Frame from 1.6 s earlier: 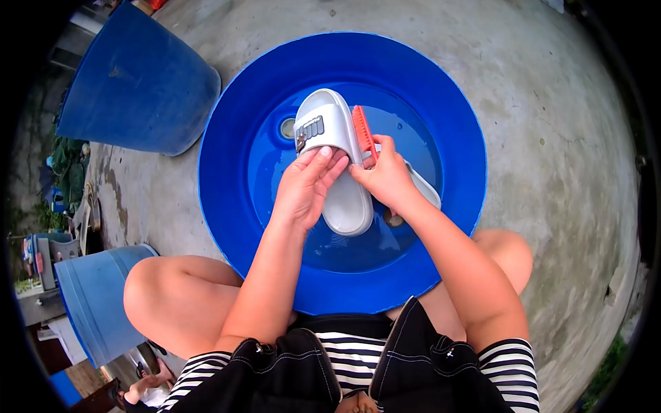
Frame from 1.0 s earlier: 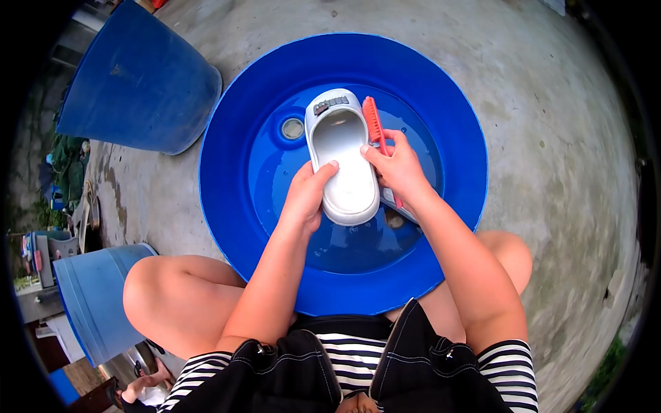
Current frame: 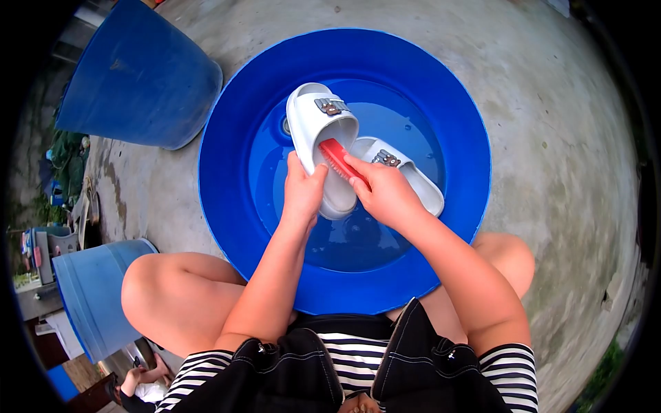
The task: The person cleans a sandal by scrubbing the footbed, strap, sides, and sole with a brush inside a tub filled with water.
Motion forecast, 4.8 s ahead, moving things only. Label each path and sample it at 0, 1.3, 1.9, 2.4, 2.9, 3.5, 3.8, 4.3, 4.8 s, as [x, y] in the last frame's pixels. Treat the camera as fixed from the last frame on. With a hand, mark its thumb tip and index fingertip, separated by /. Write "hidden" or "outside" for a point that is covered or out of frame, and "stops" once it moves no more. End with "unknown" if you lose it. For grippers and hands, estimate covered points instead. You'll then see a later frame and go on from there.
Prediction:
light gray slide sandal with bear decoration: [322, 148] [330, 156] [332, 159] [349, 166] [349, 167] [310, 151] [342, 160] [285, 148] [277, 171]
light gray slide sandal with bear decoration: [398, 170] [398, 170] [398, 170] [398, 170] [398, 170] [398, 170] [398, 170] [398, 170] [342, 192]
red scrub brush: [342, 162] [336, 157] [341, 148] [353, 149] [363, 149] [320, 162] [358, 150] [400, 139] [372, 155]
left hand: [323, 163]/[315, 151] [328, 163]/[320, 153] [329, 171]/[317, 158] [344, 182]/[333, 164] [342, 180]/[329, 163] [307, 163]/[299, 152] [335, 177]/[325, 159] [292, 159]/[266, 133] [354, 192]/[314, 169]
right hand: [353, 180]/[347, 156] [352, 186]/[348, 170] [352, 170]/[349, 155] [365, 155]/[363, 141] [363, 158]/[362, 149] [337, 196]/[331, 173] [358, 164]/[358, 150] [410, 166]/[419, 147] [358, 183]/[372, 182]

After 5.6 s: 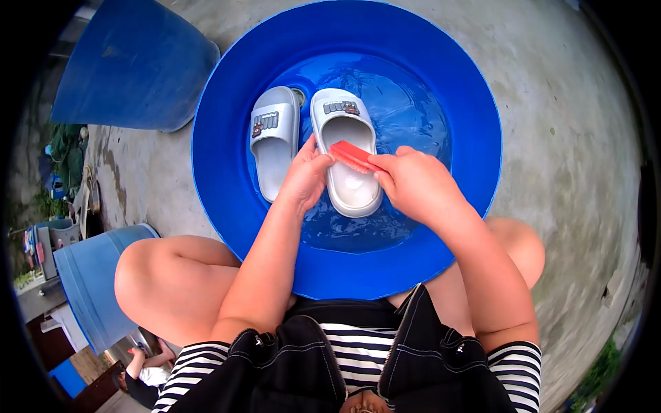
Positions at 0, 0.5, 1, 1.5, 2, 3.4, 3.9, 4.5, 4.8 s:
light gray slide sandal with bear decoration: [346, 152] [343, 139] [301, 130] [348, 110] [358, 120] [323, 106] [313, 102] [344, 111] [335, 108]
red scrub brush: [357, 159] [357, 136] [370, 138] [376, 95] [365, 107] [341, 138] [345, 132] [355, 136] [341, 138]
left hand: [332, 159]/[333, 130] [340, 159]/[325, 127] [278, 116]/[295, 116] [337, 135]/[329, 122] [339, 145]/[344, 139] [321, 135]/[329, 126] [325, 144]/[329, 141] [353, 152]/[357, 148] [323, 135]/[337, 130]
right hand: [381, 174]/[377, 160] [369, 154]/[364, 131] [398, 158]/[382, 143] [376, 126]/[398, 97] [376, 131]/[380, 104] [360, 162]/[359, 147] [361, 148]/[358, 138] [362, 152]/[363, 133] [354, 157]/[353, 134]

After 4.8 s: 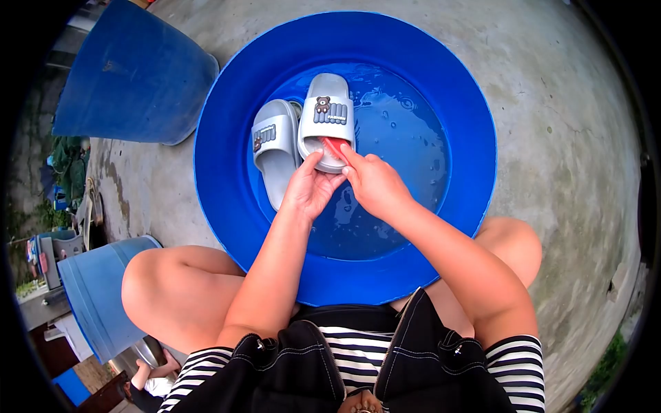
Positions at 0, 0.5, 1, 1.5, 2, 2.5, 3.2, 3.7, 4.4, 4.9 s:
light gray slide sandal with bear decoration: [326, 121] [317, 113] [320, 117] [318, 107] [311, 110] [323, 117] [329, 119] [333, 117] stops
red scrub brush: [337, 150] [343, 145] [349, 145] [352, 143] [421, 140] [340, 154] [341, 155] [347, 153] [347, 150] [345, 148]
left hand: [319, 147]/[332, 142] [328, 149]/[337, 145] [329, 150]/[339, 148] [326, 146]/[334, 141] [312, 147]/[313, 142] [322, 155]/[324, 141] [324, 157]/[327, 142] stops
right hand: [349, 168]/[348, 145] [350, 176]/[350, 145] [366, 183]/[356, 148] [367, 167]/[366, 144] [435, 161]/[436, 155] [367, 178]/[362, 162] [367, 183]/[361, 163] [367, 176]/[363, 159] [366, 177]/[362, 158] [376, 176]/[367, 153]

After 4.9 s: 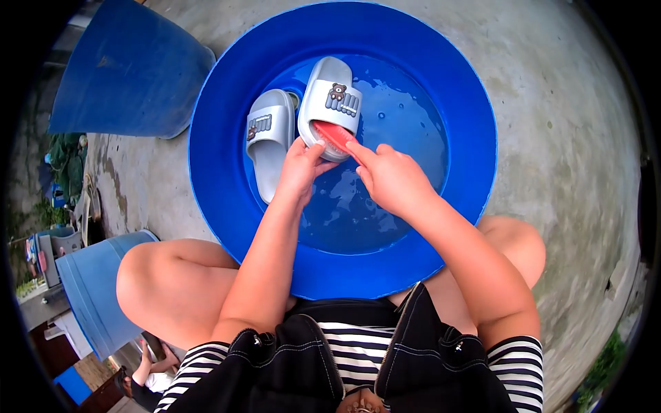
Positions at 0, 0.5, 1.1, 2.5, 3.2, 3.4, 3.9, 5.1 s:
light gray slide sandal with bear decoration: [330, 107] [337, 140] [335, 166] [337, 216] stops
red scrub brush: [340, 138] [383, 65] [406, 135] [352, 156] [354, 164] [346, 162] [372, 158] [358, 159]
left hand: [320, 138]/[325, 131] [299, 139]/[288, 114] [323, 201]/[279, 158] [292, 159]/[318, 163] [299, 157]/[326, 164] [297, 158]/[324, 164] [297, 161]/[318, 162] [291, 161]/[320, 161]
right hand: [372, 167]/[364, 143] [395, 113]/[391, 108] [382, 147]/[374, 137] [378, 164]/[385, 149] [382, 166]/[387, 153] [374, 166]/[380, 153] [396, 163]/[400, 150] [381, 165]/[383, 152]

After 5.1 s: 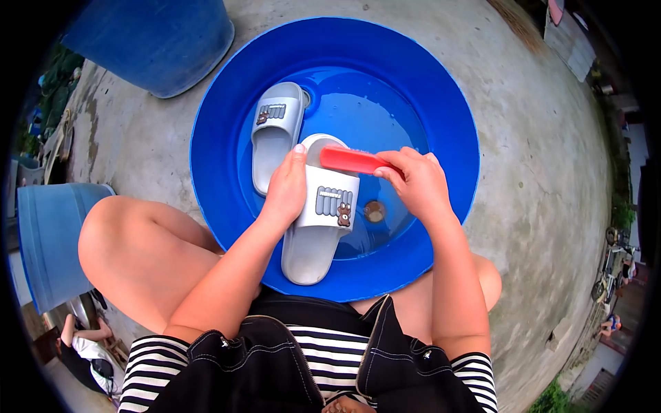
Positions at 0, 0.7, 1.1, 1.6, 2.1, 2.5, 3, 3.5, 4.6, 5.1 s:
red scrub brush: [357, 161] [352, 163] [372, 168] [383, 153] [377, 158] [369, 142] [352, 154] [356, 159] [356, 149] [358, 160]
right hand: [377, 171]/[381, 161] [378, 172]/[379, 162] [396, 172]/[396, 163] [409, 157]/[412, 149] [401, 160]/[405, 153] [399, 150]/[404, 143] [377, 162]/[383, 155] [383, 160]/[389, 153] [382, 158]/[389, 153] [384, 165]/[389, 159]

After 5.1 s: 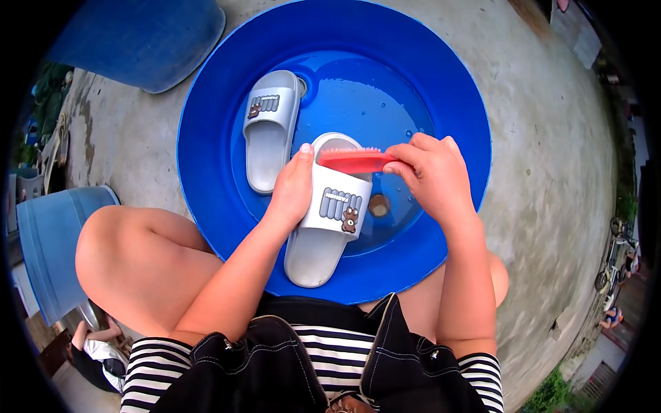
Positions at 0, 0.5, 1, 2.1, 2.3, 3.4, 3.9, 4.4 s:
red scrub brush: [360, 161] [363, 143] [360, 168] [364, 138] [356, 163] [371, 135] [359, 159] [367, 145]
right hand: [389, 166]/[394, 159] [393, 153]/[401, 146] [386, 175]/[394, 169] [391, 154]/[399, 149] [381, 168]/[391, 163] [396, 149]/[409, 144] [386, 166]/[396, 161] [396, 155]/[407, 151]

